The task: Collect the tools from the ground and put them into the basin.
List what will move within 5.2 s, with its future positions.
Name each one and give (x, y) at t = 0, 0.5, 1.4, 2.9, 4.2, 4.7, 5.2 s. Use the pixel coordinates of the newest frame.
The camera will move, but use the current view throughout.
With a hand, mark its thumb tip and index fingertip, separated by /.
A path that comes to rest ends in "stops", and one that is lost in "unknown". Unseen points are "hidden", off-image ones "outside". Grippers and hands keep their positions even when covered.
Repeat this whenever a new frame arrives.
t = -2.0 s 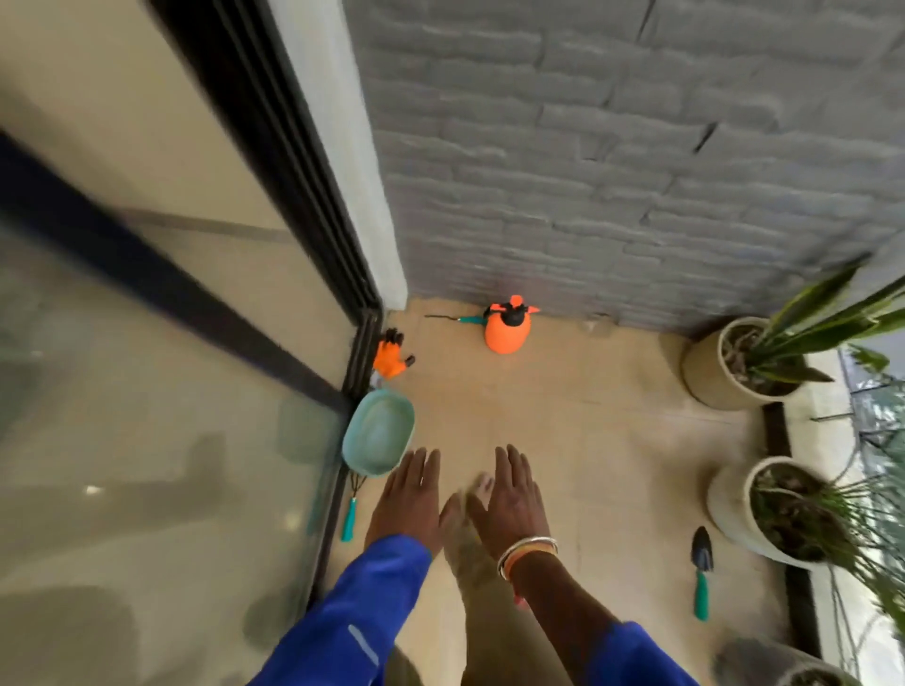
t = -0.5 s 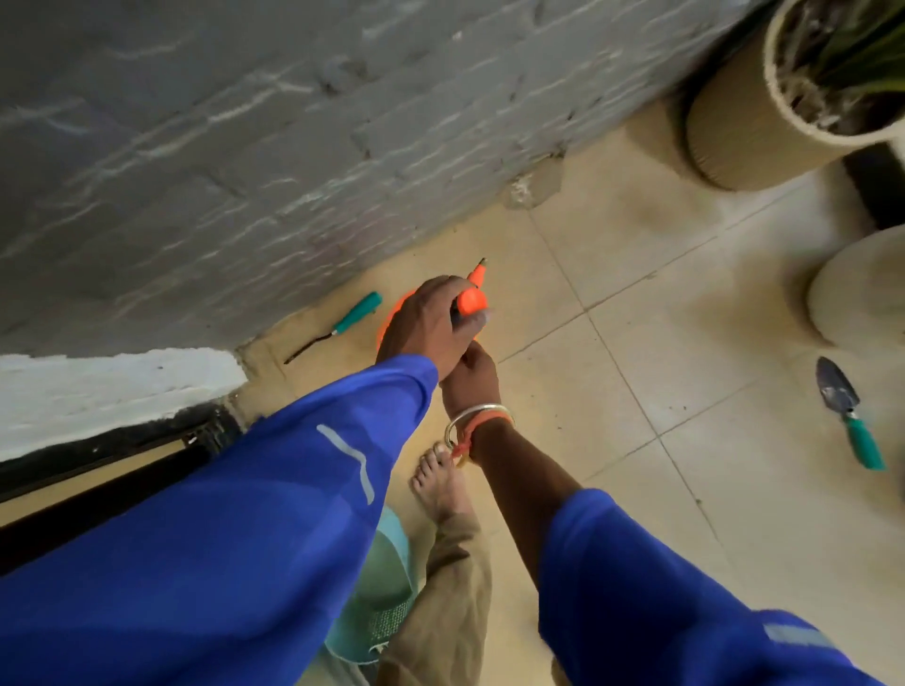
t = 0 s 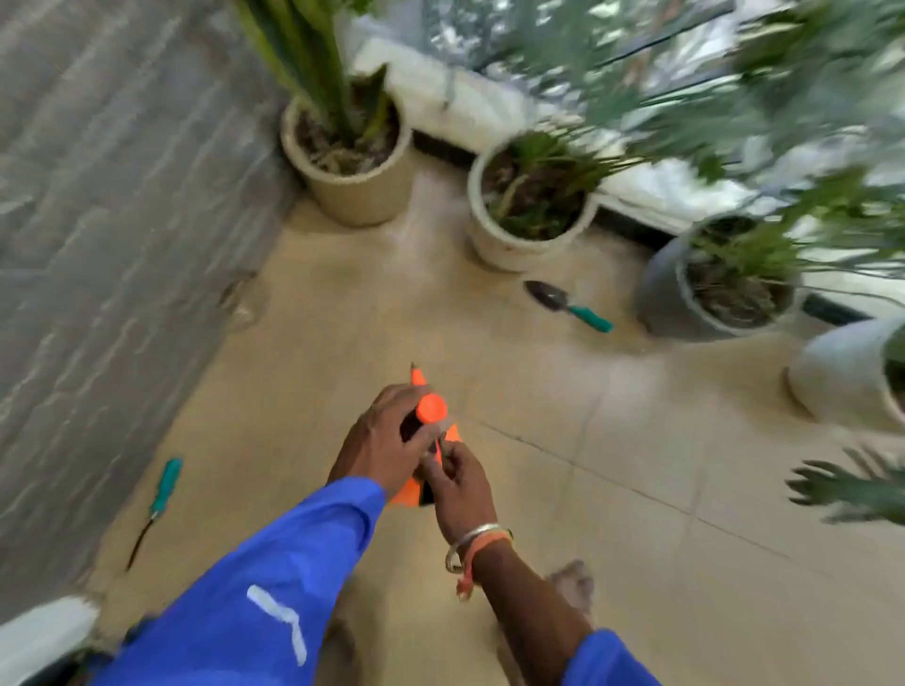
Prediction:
orange pump spray bottle: (426, 453) (900, 583) outside outside outside stops
left hand: (458, 426)/(449, 398) outside outside outside outside outside outside
right hand: (430, 455)/(437, 473) outside outside outside outside outside outside

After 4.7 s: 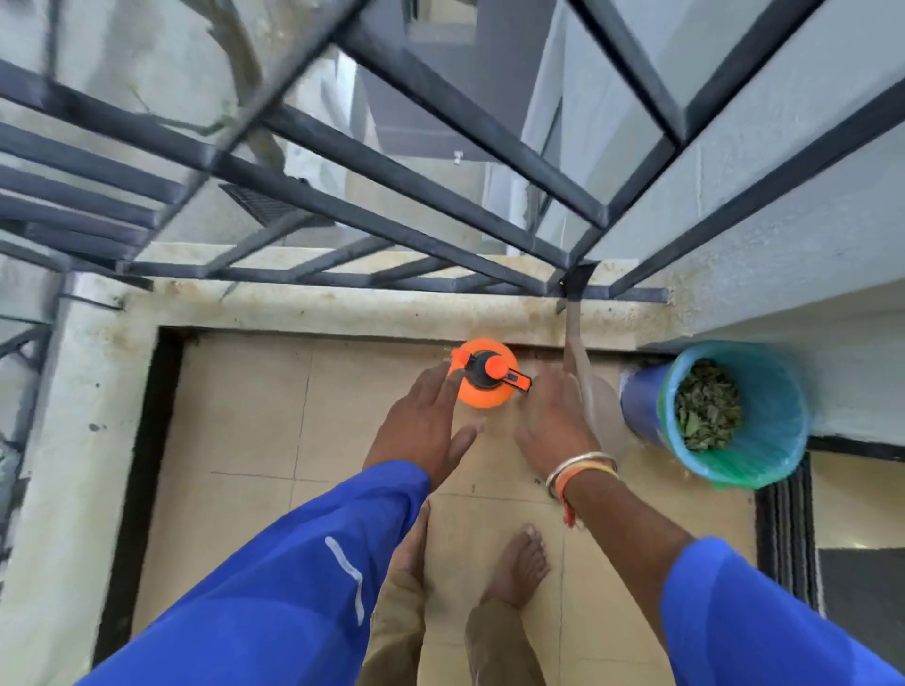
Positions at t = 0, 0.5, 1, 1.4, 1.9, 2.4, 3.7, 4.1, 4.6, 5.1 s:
left hand: (480, 415)/(455, 365) outside unknown
right hand: (527, 424)/(538, 391) outside/(169, 613) unknown

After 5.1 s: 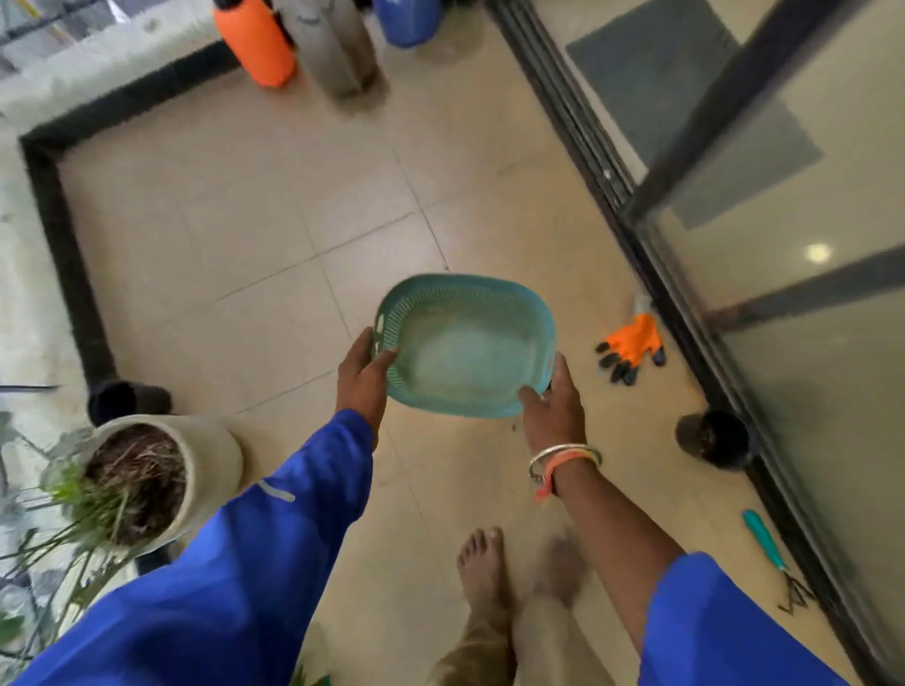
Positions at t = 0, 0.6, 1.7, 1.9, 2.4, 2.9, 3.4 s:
teal plastic basin: (465, 345) (233, 199) (49, 131) (43, 125) (47, 127) (43, 127) outside
left hand: (387, 346)/(368, 326) (158, 229)/(144, 224) (4, 138)/(5, 141) (2, 138)/(7, 140) (11, 139)/(16, 149) (6, 137)/(5, 149) outside
right hand: (512, 384)/(541, 346) (271, 189)/(298, 160) (82, 123)/(101, 117) (75, 122)/(91, 123) (74, 125)/(85, 122) (74, 125)/(86, 119) (29, 115)/(12, 91)

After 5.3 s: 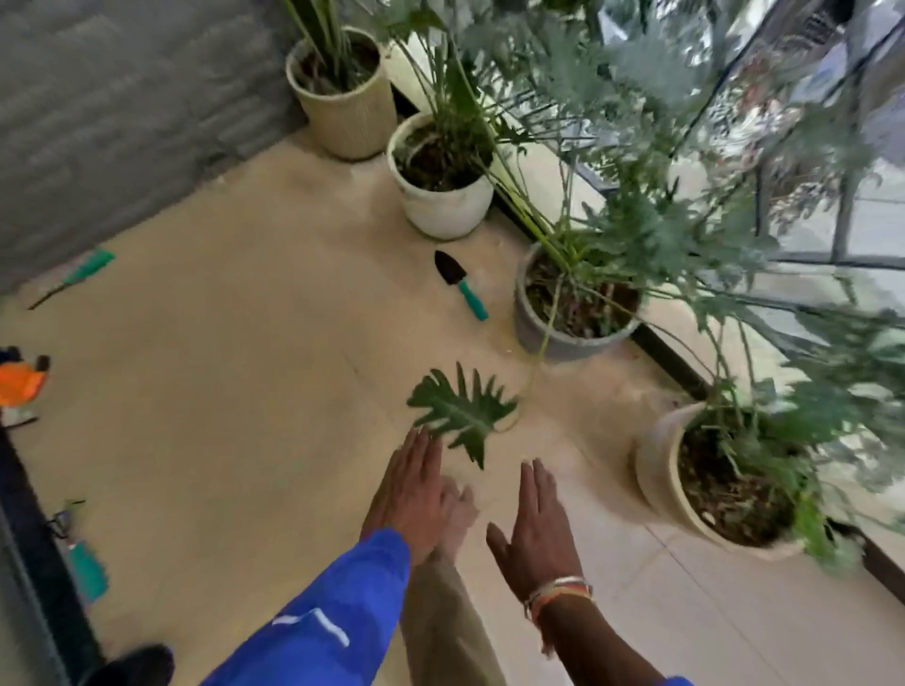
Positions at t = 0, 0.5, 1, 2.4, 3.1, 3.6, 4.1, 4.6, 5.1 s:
black trowel with teal handle: (461, 284) (461, 284) (461, 284) (498, 363) outside outside outside outside outside
right hand: (485, 512)/(529, 458) (396, 523)/(395, 533) (447, 301)/(468, 285) (506, 415)/(515, 396) outside outside outside outside outside

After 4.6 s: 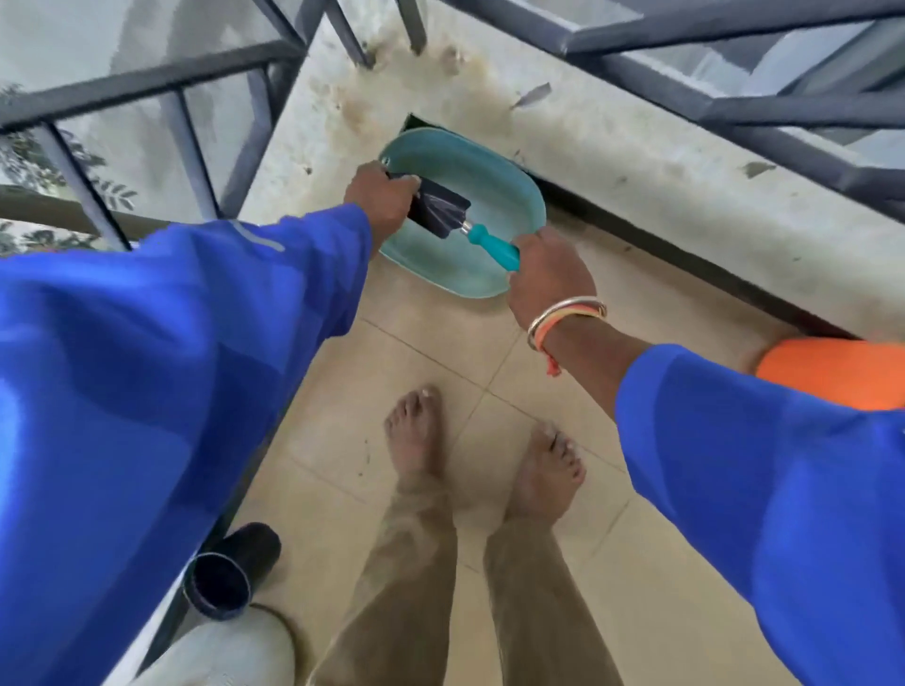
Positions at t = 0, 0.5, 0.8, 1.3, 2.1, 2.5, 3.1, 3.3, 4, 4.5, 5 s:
black trowel with teal handle: (461, 226) (451, 235) (448, 244) (450, 241) (456, 241) (456, 241) (456, 241) hidden hidden hidden hidden
left hand: (415, 166)/(404, 177) (387, 376)/(384, 367) (394, 377)/(387, 371) (446, 238)/(428, 238) (342, 361)/(295, 318) outside unknown
right hand: (524, 272)/(518, 253) (493, 258)/(499, 234) (479, 261)/(485, 241) (479, 268)/(487, 248) (405, 343)/(405, 246) outside unknown

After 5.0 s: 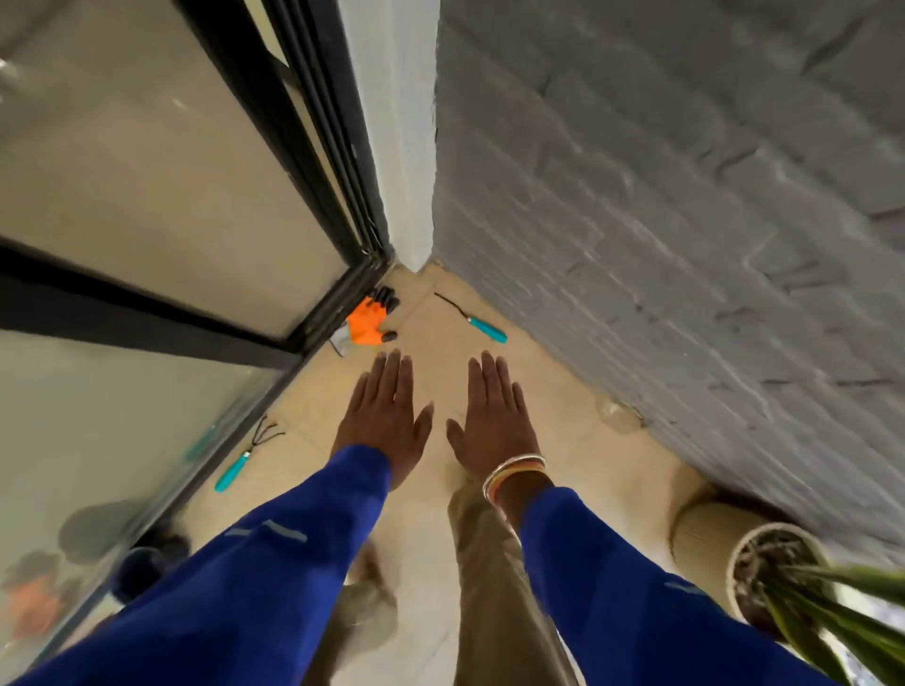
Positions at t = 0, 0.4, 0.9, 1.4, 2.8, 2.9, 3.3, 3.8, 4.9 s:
thin weeder with teal handle: (471, 318) (471, 318) (469, 317) (421, 356) (311, 435) (309, 435) (307, 453) (172, 600) outside
three-prong hand rake with teal handle: (247, 453) (247, 453) (247, 453) (247, 453) (250, 463) (251, 463) (280, 471) (177, 616) outside
left hand: (428, 396)/(402, 347) (474, 346)/(462, 321) (476, 343)/(471, 319) (409, 370)/(408, 356) (242, 472)/(233, 461) (248, 472)/(240, 466) (284, 481)/(280, 481) (159, 634)/(185, 625) outside
right hand: (450, 411)/(481, 352) (477, 370)/(488, 333) (480, 339)/(484, 318) (416, 373)/(424, 368) (300, 463)/(311, 450) (300, 464)/(310, 450) (301, 483)/(310, 468) (188, 643)/(180, 618) outside

